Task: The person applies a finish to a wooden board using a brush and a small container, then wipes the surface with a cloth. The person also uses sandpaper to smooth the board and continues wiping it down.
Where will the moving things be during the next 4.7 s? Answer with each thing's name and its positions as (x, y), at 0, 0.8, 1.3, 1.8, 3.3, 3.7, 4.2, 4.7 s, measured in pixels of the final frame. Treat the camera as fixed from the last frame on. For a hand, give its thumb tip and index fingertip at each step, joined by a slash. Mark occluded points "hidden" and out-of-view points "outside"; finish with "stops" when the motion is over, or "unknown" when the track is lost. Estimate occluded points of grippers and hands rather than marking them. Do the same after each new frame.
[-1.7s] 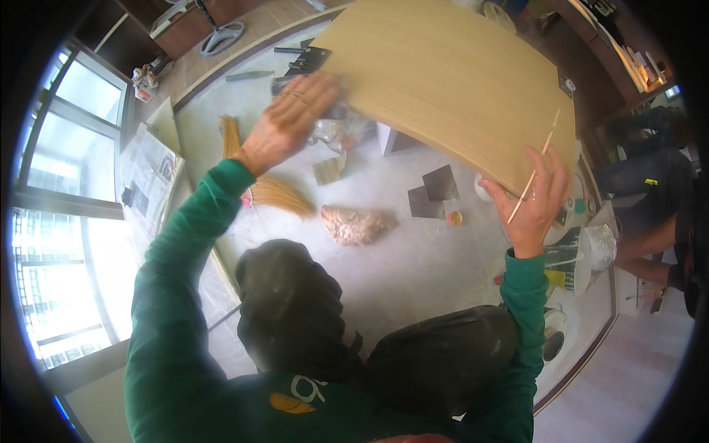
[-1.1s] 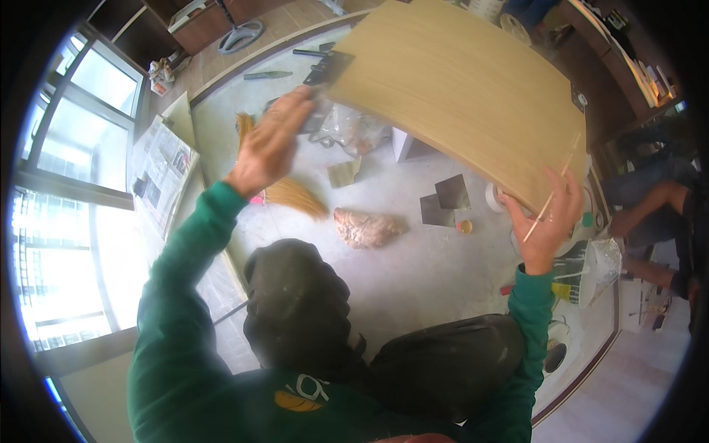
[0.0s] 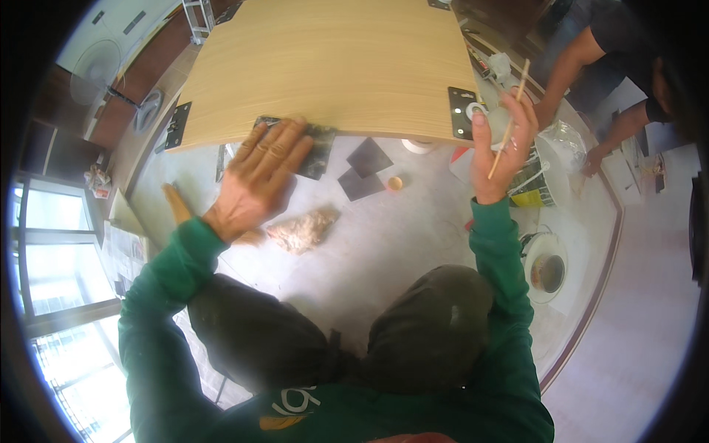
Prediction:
thin wooden stick: (511, 122) (501, 111) (500, 109) (500, 108) (556, 224) (486, 117) (465, 103) (263, 121)
dark worn sandpaper sheet: (299, 146) (395, 137) (390, 143) (259, 156) (241, 162) (216, 165) (239, 140) (264, 188)
left hand: (281, 170)/(306, 136) (395, 171)/(425, 143) (395, 171)/(424, 142) (271, 173)/(292, 140) (249, 178)/(257, 153) (214, 179)/(216, 150) (244, 163)/(248, 131) (258, 241)/(257, 204)
right hand: (474, 113)/(505, 94) (479, 101)/(496, 82) (482, 99)/(495, 82) (485, 100)/(494, 82) (551, 223)/(561, 198) (465, 115)/(473, 88) (445, 100)/(457, 74) (267, 95)/(239, 110)

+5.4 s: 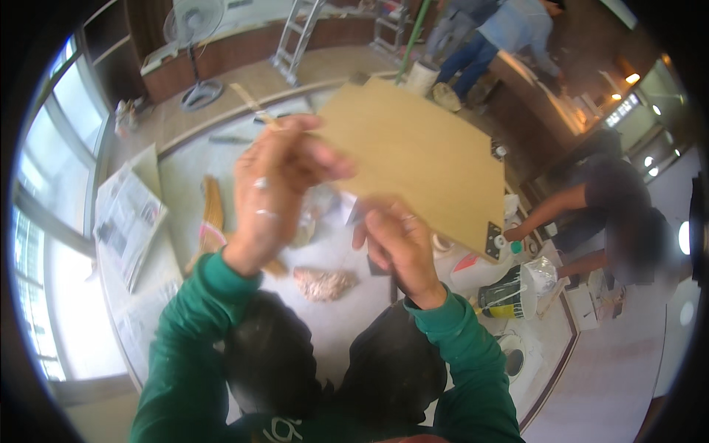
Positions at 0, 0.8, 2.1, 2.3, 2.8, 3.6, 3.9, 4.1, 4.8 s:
thin wooden stick: (266, 117) (342, 182) (303, 118) (297, 118) (293, 121) (288, 122) (295, 121) (294, 118) (269, 120)
dark worn sandpaper sheet: (363, 213) (395, 238) (367, 227) (389, 206) (384, 205) (379, 197) (347, 179) (396, 207) (479, 261)
left hand: (292, 123)/(327, 127) (362, 216)/(361, 213) (312, 126)/(300, 134) (308, 125)/(298, 132) (305, 124)/(297, 129) (304, 127)/(291, 130) (309, 126)/(296, 127) (307, 126)/(293, 127) (276, 119)/(264, 114)
right hand: (374, 210)/(356, 211) (412, 215)/(391, 207) (377, 234)/(351, 205) (397, 226)/(377, 194) (389, 218)/(369, 190) (387, 215)/(369, 182) (357, 199)/(336, 164) (398, 221)/(381, 189) (478, 278)/(477, 243)

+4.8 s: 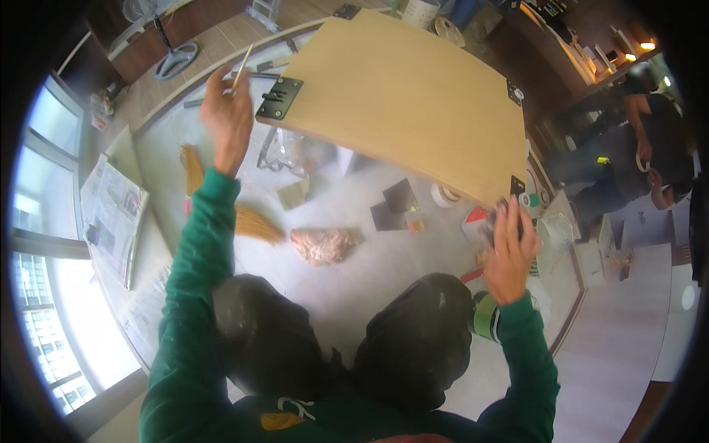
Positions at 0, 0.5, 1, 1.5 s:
thin wooden stick: (238, 73) (317, 199) (430, 250) (300, 197)
dark worn sandpaper sheet: (501, 224) (497, 263) (507, 253) (464, 192)
left hand: (246, 71)/(232, 67) (324, 178)/(342, 144) (426, 225)/(454, 201) (296, 173)/(311, 143)
right hand: (498, 242)/(499, 204) (492, 270)/(495, 245) (497, 267)/(506, 239) (453, 213)/(454, 178)

